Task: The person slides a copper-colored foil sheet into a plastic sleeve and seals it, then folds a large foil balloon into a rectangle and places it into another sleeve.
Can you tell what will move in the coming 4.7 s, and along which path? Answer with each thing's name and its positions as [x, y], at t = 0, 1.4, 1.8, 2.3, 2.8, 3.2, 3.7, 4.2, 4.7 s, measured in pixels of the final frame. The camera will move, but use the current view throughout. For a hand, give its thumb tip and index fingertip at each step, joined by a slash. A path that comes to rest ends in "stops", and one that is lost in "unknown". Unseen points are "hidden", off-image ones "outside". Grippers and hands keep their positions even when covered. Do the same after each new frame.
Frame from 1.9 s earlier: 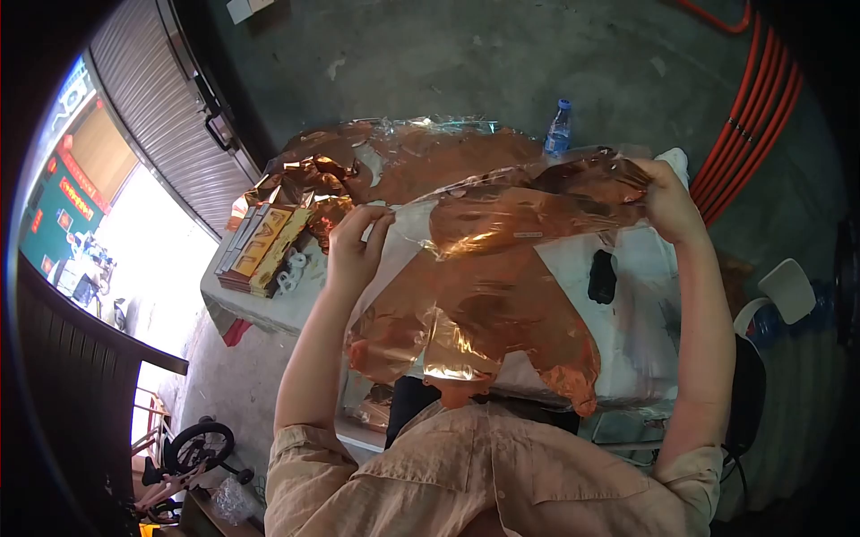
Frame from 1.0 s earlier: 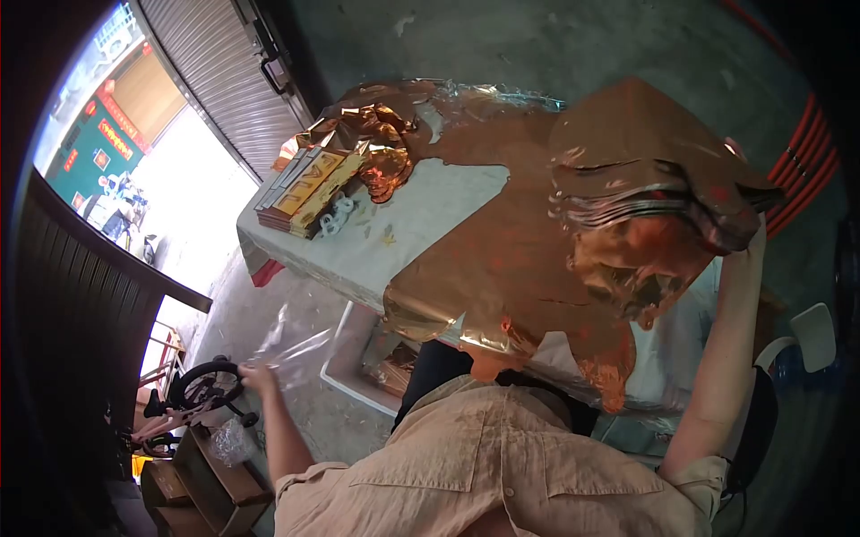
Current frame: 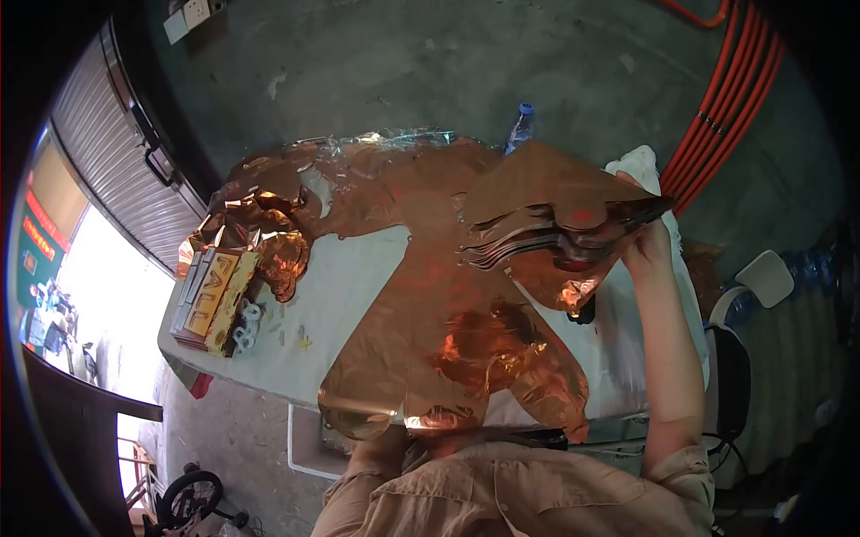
stack of copper foil balloons: [562, 222] [507, 222] [514, 223] [514, 220] [507, 191] [516, 214] [448, 220] [443, 219] [539, 185]
left hand: [399, 432]/[394, 425] [447, 113]/[452, 98] [451, 123]/[457, 102] [482, 138]/[464, 102] [558, 258]/[549, 200] [491, 214]/[503, 178] [453, 161]/[453, 163] [442, 134]/[439, 137] [519, 159]/[516, 153]
right hand: [634, 193]/[618, 173] [564, 261]/[553, 254] [580, 245]/[573, 248] [575, 186]/[566, 183] [538, 175]/[534, 182] [547, 165]/[541, 171] [589, 183]/[560, 176] [527, 297]/[481, 291] [650, 161]/[627, 146]

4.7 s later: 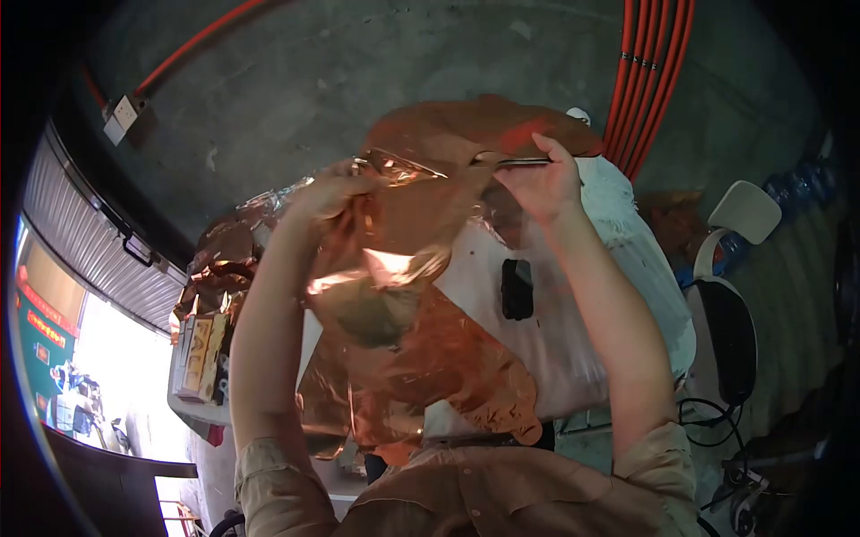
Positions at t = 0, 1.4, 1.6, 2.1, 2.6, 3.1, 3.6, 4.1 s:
stack of copper foil balloons: [430, 195] [533, 174] [534, 170] [516, 173] stops
large copper foil balloon: [417, 369] [417, 369] [417, 369] [417, 369] [416, 350] stops
left hand: [383, 183]/[387, 175] [513, 193]/[509, 171] [507, 189]/[504, 170] [351, 304]/[361, 290] [383, 359]/[383, 321] [381, 373]/[380, 328] stops
right hand: [536, 129]/[508, 122] [592, 155]/[606, 153] [602, 155]/[630, 149] [434, 232]/[434, 200] [445, 240]/[453, 233] [458, 211]/[465, 212] stops

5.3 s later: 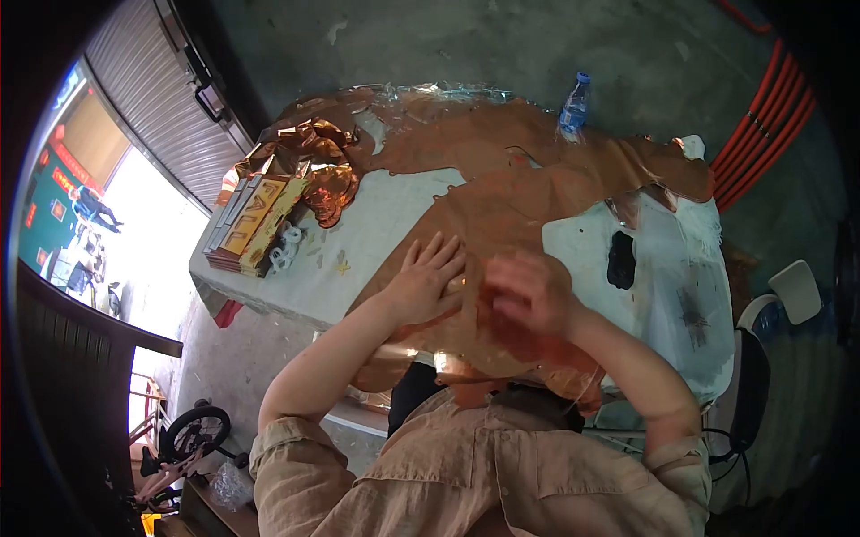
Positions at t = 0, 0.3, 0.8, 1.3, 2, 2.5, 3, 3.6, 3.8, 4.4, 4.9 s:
large copper foil balloon: [481, 279] [478, 272] [475, 274] [471, 285] [467, 292] [468, 288] [467, 288] stops
left hand: [455, 298]/[463, 254] [452, 291]/[454, 246] [438, 286]/[440, 248] [442, 361]/[455, 365] [456, 377]/[460, 376] [453, 380]/[458, 379] [441, 363]/[452, 369] [451, 362]/[455, 378] [459, 368]/[466, 377] [445, 371]/[449, 379] [443, 367]/[450, 379]
right hand: [499, 310]/[490, 279] [482, 290]/[485, 247] [463, 328]/[457, 278] [476, 261]/[469, 221] [478, 270]/[475, 226] unknown

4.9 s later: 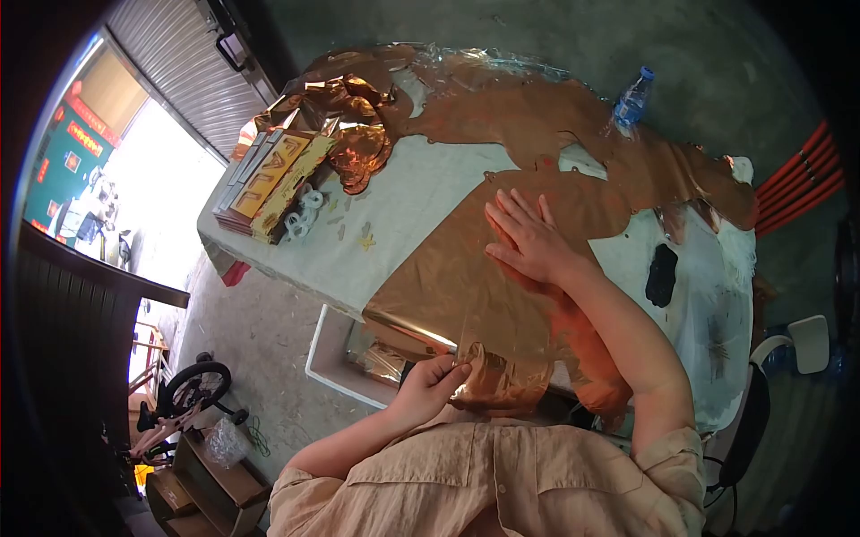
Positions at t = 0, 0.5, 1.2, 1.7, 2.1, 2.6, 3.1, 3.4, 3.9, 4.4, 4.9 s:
large copper foil balloon: [494, 282] [493, 283] [500, 281] [497, 281] [497, 283] [502, 282] [506, 281] [506, 282] [523, 275] [549, 279] [547, 290]
left hand: [467, 368]/[472, 379] [465, 369]/[463, 385] [460, 368]/[454, 384] [459, 368]/[458, 384] [460, 369]/[458, 385] [461, 281]/[458, 281] [489, 199]/[499, 187] [492, 211]/[498, 190] [497, 203]/[498, 190] [550, 235]/[557, 218] [552, 236]/[556, 221]

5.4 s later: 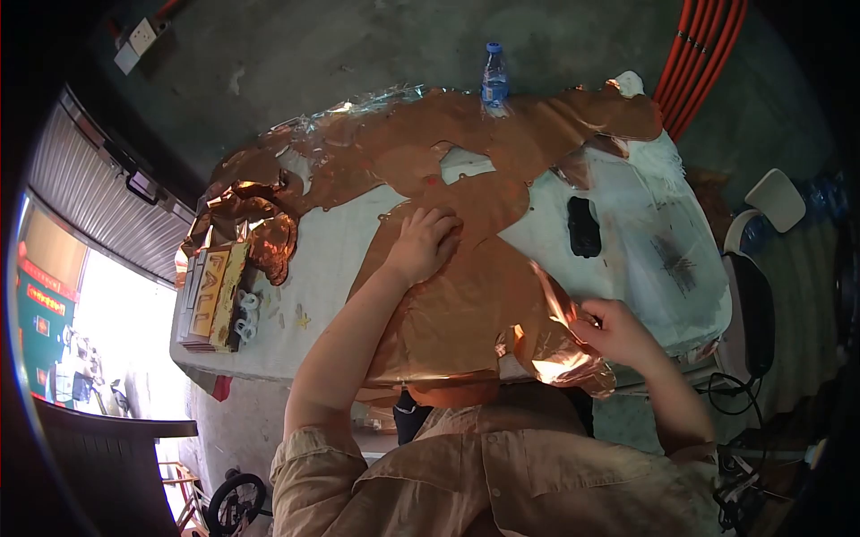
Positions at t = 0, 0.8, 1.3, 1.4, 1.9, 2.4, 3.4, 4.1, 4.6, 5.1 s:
large copper foil balloon: [460, 295] [439, 307] [439, 307] [437, 311] [433, 313] [431, 306] [431, 303] [417, 305] [411, 317] [433, 308]
left hand: [454, 240]/[458, 225] [449, 238]/[451, 228] [444, 246]/[447, 231] [444, 244]/[446, 231] [446, 236]/[445, 218] [443, 236]/[441, 219] [454, 206]/[457, 192] [353, 341]/[344, 327] [348, 404]/[350, 394] [388, 411]/[385, 406]
right hand: [570, 329]/[586, 330] [473, 232]/[474, 216] [407, 265]/[400, 217] [444, 230]/[439, 193] [441, 294]/[453, 243] [435, 302]/[450, 247] stops

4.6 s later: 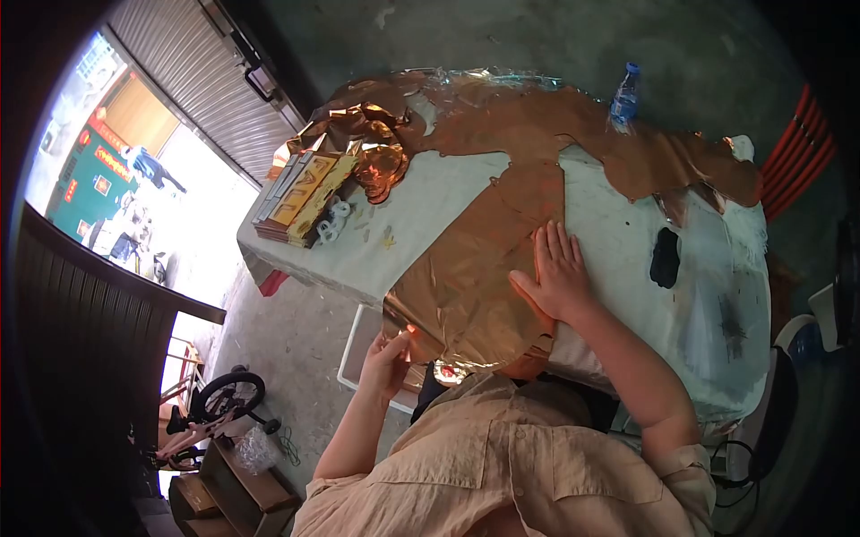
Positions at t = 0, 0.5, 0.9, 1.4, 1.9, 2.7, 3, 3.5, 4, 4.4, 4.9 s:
large copper foil balloon: [490, 275] [519, 270] [518, 265] [517, 268] [513, 272] [520, 269] [519, 270] [517, 273] stops
left hand: [400, 331]/[404, 325] [447, 342]/[448, 334] [441, 348]/[443, 327] [447, 380]/[458, 361] [448, 316]/[460, 287] [492, 312]/[506, 261] [493, 322]/[505, 260] [493, 289]/[499, 234] [494, 297]/[502, 228] stops

